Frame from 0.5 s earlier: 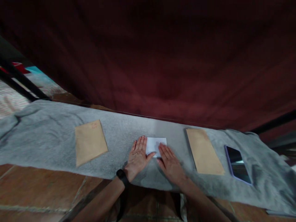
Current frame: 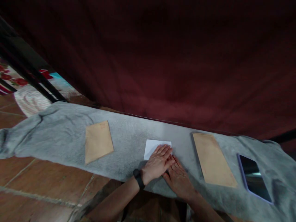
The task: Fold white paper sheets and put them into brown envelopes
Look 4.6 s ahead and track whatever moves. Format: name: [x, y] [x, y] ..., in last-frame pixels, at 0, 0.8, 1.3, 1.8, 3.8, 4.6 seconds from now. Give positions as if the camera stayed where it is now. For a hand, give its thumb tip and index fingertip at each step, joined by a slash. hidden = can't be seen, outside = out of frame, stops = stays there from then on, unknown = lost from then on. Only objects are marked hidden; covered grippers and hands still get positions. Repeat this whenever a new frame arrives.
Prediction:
brown envelope: [99, 141] [99, 141] [98, 141] [139, 134] [155, 152] [124, 141]
left hand: [172, 161]/[172, 150] [160, 148]/[159, 138] [99, 143]/[93, 141] [141, 147]/[139, 143] [155, 163]/[163, 144] [128, 150]/[124, 129]
right hand: [163, 173]/[163, 159] [164, 177]/[164, 165] [163, 175]/[160, 164] [159, 157]/[156, 148] [176, 149]/[176, 147] [162, 147]/[159, 142]

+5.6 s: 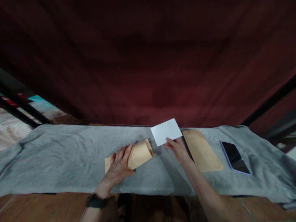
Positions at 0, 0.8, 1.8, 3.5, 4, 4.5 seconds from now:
folded white paper: [166, 132] hidden [157, 146] hidden hidden hidden
brown envelope: [130, 157] [131, 156] [135, 155] [146, 141] [149, 142] [151, 147]
left hand: [130, 170]/[130, 145] [132, 167]/[133, 144] [138, 167]/[137, 143] [141, 151]/[133, 139] [152, 158]/[149, 149] unknown

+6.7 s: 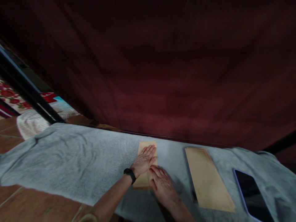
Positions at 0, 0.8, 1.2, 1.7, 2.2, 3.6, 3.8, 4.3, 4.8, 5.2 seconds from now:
brown envelope: [146, 163] [147, 164] [149, 163] [146, 162] [147, 163] hidden [153, 156] [150, 164] stops
left hand: [156, 159]/[156, 149] [156, 197]/[159, 177] [153, 196]/[158, 179] [149, 192]/[156, 183] [145, 185]/[154, 178] [145, 167]/[145, 159] [151, 177]/[150, 165] [141, 182]/[143, 166] [154, 176]/[157, 164] [161, 155]/[162, 147]
right hand: [155, 181]/[149, 170] [150, 166]/[148, 157] [149, 155]/[149, 147] [156, 179]/[153, 167] [157, 190]/[154, 179] unknown

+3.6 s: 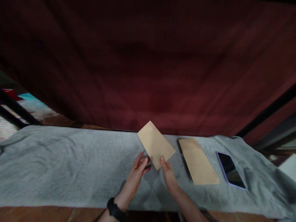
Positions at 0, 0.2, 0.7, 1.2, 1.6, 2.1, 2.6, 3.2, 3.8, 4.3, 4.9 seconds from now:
brown envelope: hidden [152, 149] [149, 158] [150, 158] [150, 159] [151, 158] [151, 160] [149, 159] [148, 157] [148, 159] [143, 161]
left hand: [147, 159]/[144, 153] [152, 167]/[149, 158] [141, 176]/[142, 161] [153, 168]/[155, 157] [157, 148]/[158, 141] [158, 165]/[160, 154] [159, 191]/[164, 176] [154, 159]/[154, 151] [153, 164]/[152, 152] [151, 176]/[157, 168] [135, 178]/[135, 181]

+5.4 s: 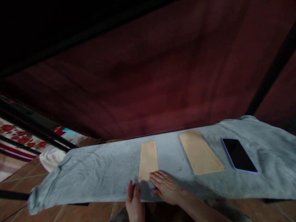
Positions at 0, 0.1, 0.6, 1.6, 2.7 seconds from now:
brown envelope: [148, 161] [149, 161] [149, 159] [149, 159] [165, 148]
left hand: [135, 186]/[136, 180] [137, 185]/[137, 176] [157, 153]/[155, 145] unknown
right hand: [152, 192]/[148, 180] [152, 193]/[148, 180] [153, 193]/[148, 178] [154, 188]/[155, 171] [165, 169]/[163, 176]

